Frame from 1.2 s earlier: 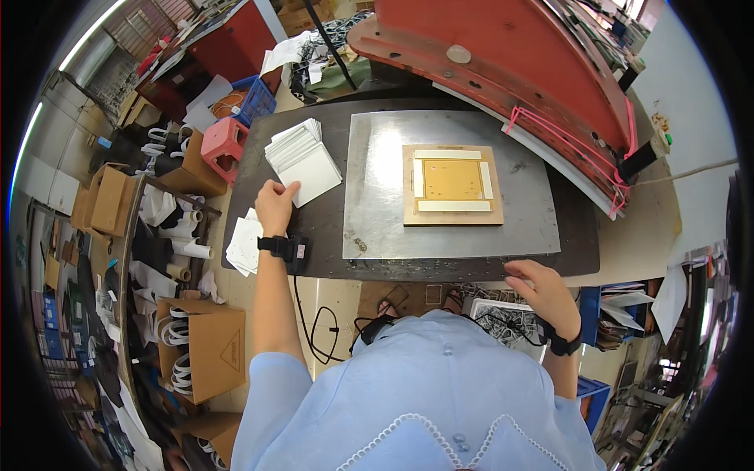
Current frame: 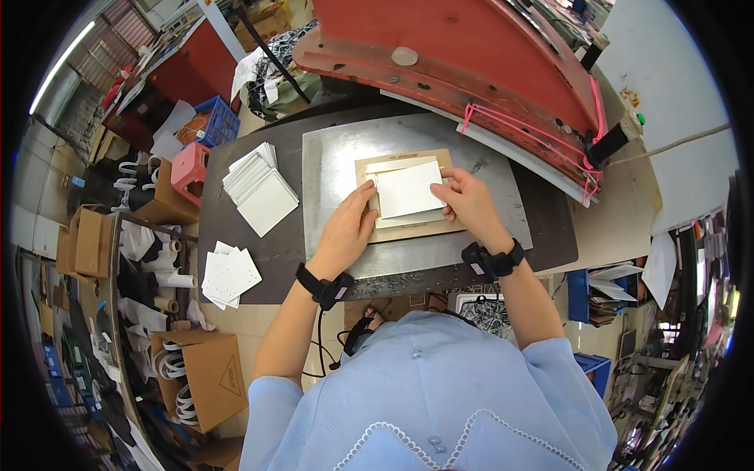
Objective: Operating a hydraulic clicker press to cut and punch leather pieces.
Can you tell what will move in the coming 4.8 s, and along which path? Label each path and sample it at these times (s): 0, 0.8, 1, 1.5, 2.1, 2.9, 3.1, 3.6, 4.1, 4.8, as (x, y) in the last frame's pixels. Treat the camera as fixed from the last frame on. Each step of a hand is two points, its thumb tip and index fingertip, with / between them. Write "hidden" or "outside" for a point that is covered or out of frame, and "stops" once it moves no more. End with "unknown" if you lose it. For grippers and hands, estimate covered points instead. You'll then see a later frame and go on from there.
white leather piece: (409, 190) (409, 188) (410, 188) (408, 191) (399, 221) stops
red clicker press swing arm: (474, 65) (474, 65) (474, 65) (474, 65) (474, 57) (479, 116) (479, 138) (436, 157) (430, 159) (464, 120)
left hand: (373, 212)/(375, 191) (378, 210)/(381, 183) (377, 211)/(380, 183) (378, 208)/(380, 181) (335, 244)/(340, 229) (431, 288)/(443, 244) (480, 321)/(463, 188) (266, 275)/(320, 245) (290, 286)/(330, 260) (498, 319)/(505, 208)
right hand: (435, 186)/(436, 180) (438, 193)/(435, 180) (436, 196)/(434, 188) (432, 194)/(431, 180) (597, 130)/(604, 123) (626, 225)/(637, 178) (652, 156)/(660, 141) (631, 158)/(617, 137) (611, 171)/(601, 157) (641, 119)/(638, 108)

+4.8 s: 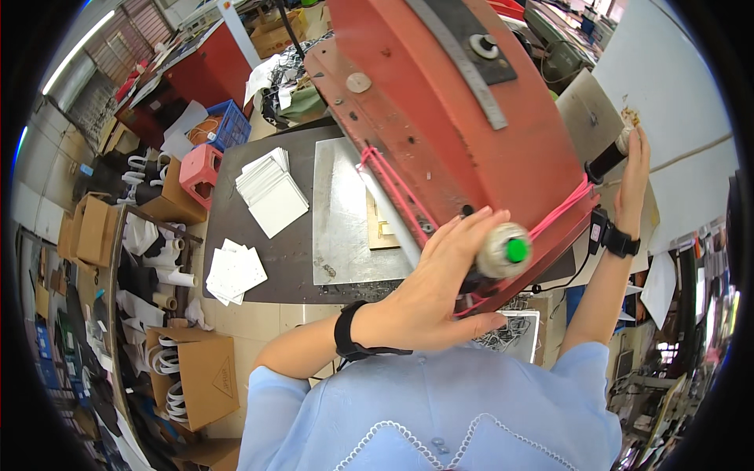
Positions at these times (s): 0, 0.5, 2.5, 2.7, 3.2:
white leather piece: (384, 215) (384, 215) (425, 251) (426, 273) (391, 294)
red clicker press swing arm: (465, 135) (482, 97) stops
thin white leather offcut border: hidden hidden hidden (435, 227) (433, 283)
left hand: (493, 319)/(499, 213) (395, 248)/(391, 213) (386, 256)/(379, 239) (401, 279)/(394, 253) (384, 268)/(385, 247)
right hand: (635, 134)/(633, 124) (604, 182)/(602, 162) (451, 239)/(442, 224) (447, 248)/(441, 233) (441, 266)/(437, 268)

